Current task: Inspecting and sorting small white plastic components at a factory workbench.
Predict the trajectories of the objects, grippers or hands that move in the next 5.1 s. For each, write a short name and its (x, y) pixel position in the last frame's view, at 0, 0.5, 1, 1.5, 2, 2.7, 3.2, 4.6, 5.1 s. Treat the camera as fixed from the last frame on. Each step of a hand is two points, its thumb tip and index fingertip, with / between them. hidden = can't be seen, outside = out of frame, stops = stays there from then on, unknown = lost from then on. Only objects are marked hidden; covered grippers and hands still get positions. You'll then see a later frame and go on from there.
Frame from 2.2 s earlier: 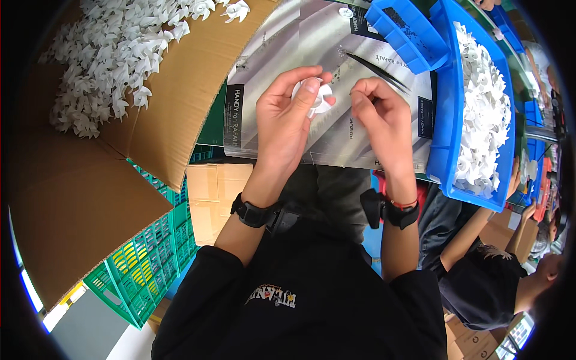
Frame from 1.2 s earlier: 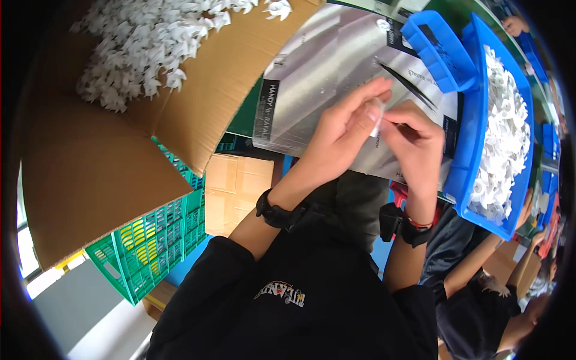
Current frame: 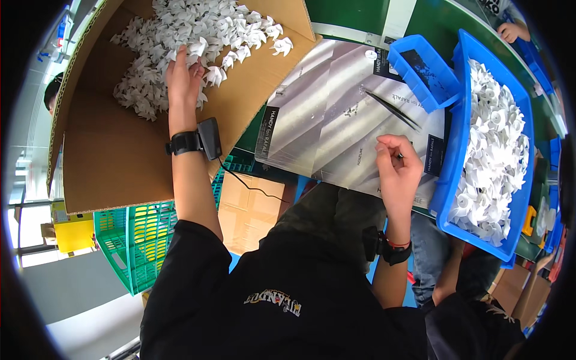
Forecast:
white plastic fan impeller: hidden hidden (287, 82) (314, 99) (337, 103) (351, 121) (357, 123) hidden hidden
white plastic fan impeller: hidden hidden hidden hidden hidden hidden hidden (328, 104) (340, 106)
white plastic fan impeller: (195, 50) (255, 70) (308, 118) (330, 135) (342, 142) hidden hidden (326, 132) (333, 142)
left hand: (186, 49)/(190, 52) (222, 55)/(247, 48) (275, 83)/(307, 82) (310, 99)/(327, 101) (330, 104)/(349, 102) (360, 136)/(361, 139) (361, 135)/(366, 135) (321, 109)/(325, 86) (336, 115)/(338, 87)

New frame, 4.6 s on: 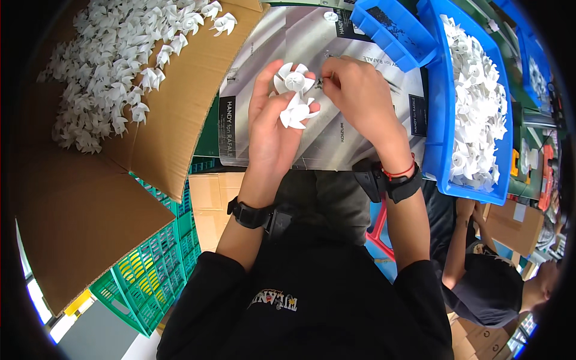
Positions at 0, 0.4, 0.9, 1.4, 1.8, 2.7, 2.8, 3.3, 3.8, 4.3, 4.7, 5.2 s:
white plastic fan impeller: (293, 80) (308, 81) (321, 85) (325, 89) (331, 98) hidden hidden hidden hidden hidden hidden hidden
white plastic fan impeller: (297, 113) (308, 124) (316, 125) hidden hidden (289, 96) (288, 97) (325, 87) (327, 87) (362, 86) hidden hidden
white plastic fan impeller: hidden (282, 100) (290, 106) (299, 110) (306, 117) (299, 109) (298, 108) (294, 104) (299, 111) (301, 110) stops
left hand: (286, 89)/(286, 61) (307, 92)/(302, 59) (313, 95)/(309, 65) (324, 102)/(323, 74) (329, 108)/(328, 83) (291, 92)/(274, 63) (291, 90)/(276, 65) (320, 95)/(314, 77) (324, 101)/(321, 84) (329, 98)/(330, 79) (286, 85)/(296, 78) (287, 85)/(298, 74)
right hand: (336, 80)/(334, 75) (335, 88)/(334, 86) (340, 93)/(341, 87) (341, 96)/(343, 88) (348, 105)/(347, 98) (334, 81)/(331, 74) (339, 86)/(335, 80) (333, 104)/(337, 98) (336, 98)/(342, 92) (362, 95)/(363, 89) (339, 83)/(339, 82) (331, 93)/(334, 90)

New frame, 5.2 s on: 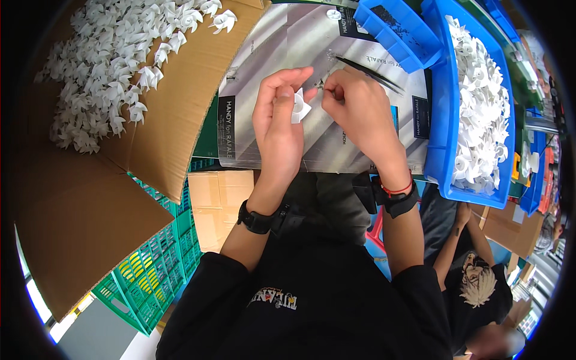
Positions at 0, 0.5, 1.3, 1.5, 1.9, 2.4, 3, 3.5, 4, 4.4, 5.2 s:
white plastic fan impeller: hidden hidden hidden hidden hidden hidden (198, 76) (198, 81) (214, 90) (331, 118) (333, 122)
left hand: (288, 84)/(300, 73) (290, 86)/(302, 69) (297, 88)/(313, 70) (296, 86)/(316, 71) (320, 88)/(337, 78) (193, 50)/(176, 30) (196, 86)/(186, 73) (196, 85)/(174, 85) (238, 95)/(207, 83) (340, 129)/(344, 100) (339, 131)/(347, 101)
right hand: (333, 92)/(336, 89) (324, 103)/(324, 100) (314, 112)/(315, 106) (314, 113)/(315, 108) (328, 115)/(328, 108) (393, 106)/(390, 94) (335, 85)/(335, 82) (331, 89)/(333, 88) (339, 102)/(341, 98) (347, 124)/(348, 119) (345, 126)/(349, 120)

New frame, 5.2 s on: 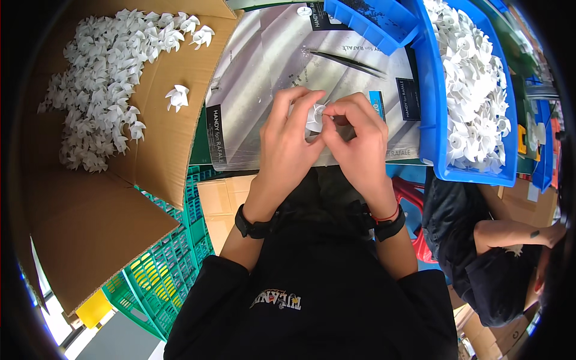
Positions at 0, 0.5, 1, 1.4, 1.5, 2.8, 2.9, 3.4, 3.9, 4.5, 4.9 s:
white plastic fan impeller: hidden hidden (293, 130) (296, 125) (281, 117) (332, 109) hidden hidden hidden hidden hidden
white plastic fan impeller: hidden hidden hidden hidden hidden (292, 113) (269, 100) (262, 93) (295, 98) (305, 103) hidden
left hand: (325, 125)/(326, 94) (327, 129)/(328, 96) (307, 132)/(286, 100) (309, 133)/(297, 110) (302, 120)/(286, 105) (272, 97)/(297, 87) (252, 93)/(263, 76) (272, 92)/(259, 71) (285, 97)/(291, 68) (302, 103)/(311, 73) (243, 97)/(234, 69)
right hand: (329, 119)/(331, 113) (333, 120)/(334, 114) (333, 74)/(330, 80) (312, 77)/(311, 74) (313, 80)/(312, 76) (335, 115)/(334, 108) (332, 99)/(329, 90) (307, 82)/(309, 78) (311, 105)/(312, 102) (319, 105)/(315, 104) (413, 77)/(420, 71)

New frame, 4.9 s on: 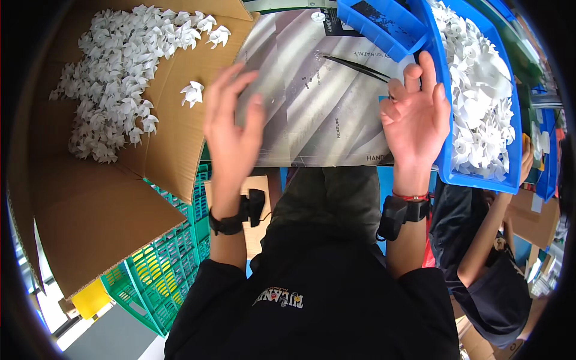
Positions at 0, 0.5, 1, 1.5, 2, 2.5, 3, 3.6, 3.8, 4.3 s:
white plastic fan impeller: (219, 36) (219, 36) (217, 43) (266, 82) (319, 101) (326, 109) (334, 115) (336, 116) (334, 109) hidden
white plastic fan impeller: (192, 93) (206, 78) hidden hidden hidden hidden hidden hidden hidden (277, 102)
left hand: (259, 96)/(252, 68) (216, 78)/(215, 68) (226, 44)/(210, 37) (285, 85)/(269, 71) (338, 109)/(324, 85) (344, 118)/(334, 89) (344, 119)/(339, 90) (347, 127)/(346, 91) (344, 128)/(337, 86) (275, 85)/(280, 71)
right hand: (421, 83)/(428, 77) (354, 115)/(347, 111) (340, 110)/(338, 104) (319, 74)/(318, 70) (340, 111)/(337, 106) (341, 115)/(340, 111) (345, 116)/(347, 112) (347, 118)/(350, 115) (345, 115)/(347, 110) (348, 89)/(346, 87)

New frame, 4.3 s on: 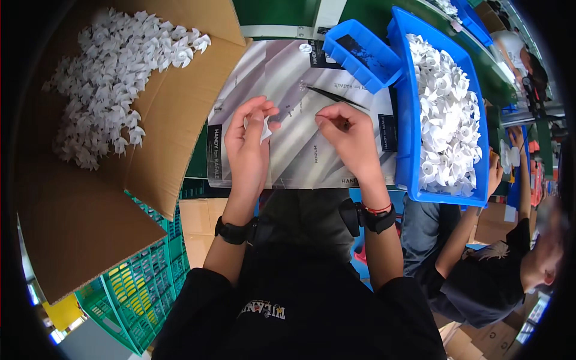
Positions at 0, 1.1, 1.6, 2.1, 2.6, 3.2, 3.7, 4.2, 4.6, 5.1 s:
white plastic fan impeller: (261, 128) (271, 131) (277, 132) (282, 136) (298, 142) (324, 140) hidden hidden hidden hidden
handful of white plastic impellers: hidden hidden hidden hidden hidden hidden hidden (132, 128) (151, 124) (161, 133)
left hand: (260, 112)/(265, 99) (262, 113)/(278, 109) (268, 114)/(279, 111) (274, 116)/(288, 112) (293, 120)/(312, 118) (283, 121)/(320, 110) (309, 144)/(315, 133) (145, 126)/(126, 123) (165, 127)/(145, 116) (175, 131)/(157, 120)
right hand: (325, 118)/(323, 116) (310, 118)/(312, 115) (309, 120)/(311, 119) (304, 138)/(305, 136) (304, 143)/(305, 139) (321, 147)/(319, 141) (320, 156)/(317, 149) (323, 154)/(321, 150) stops

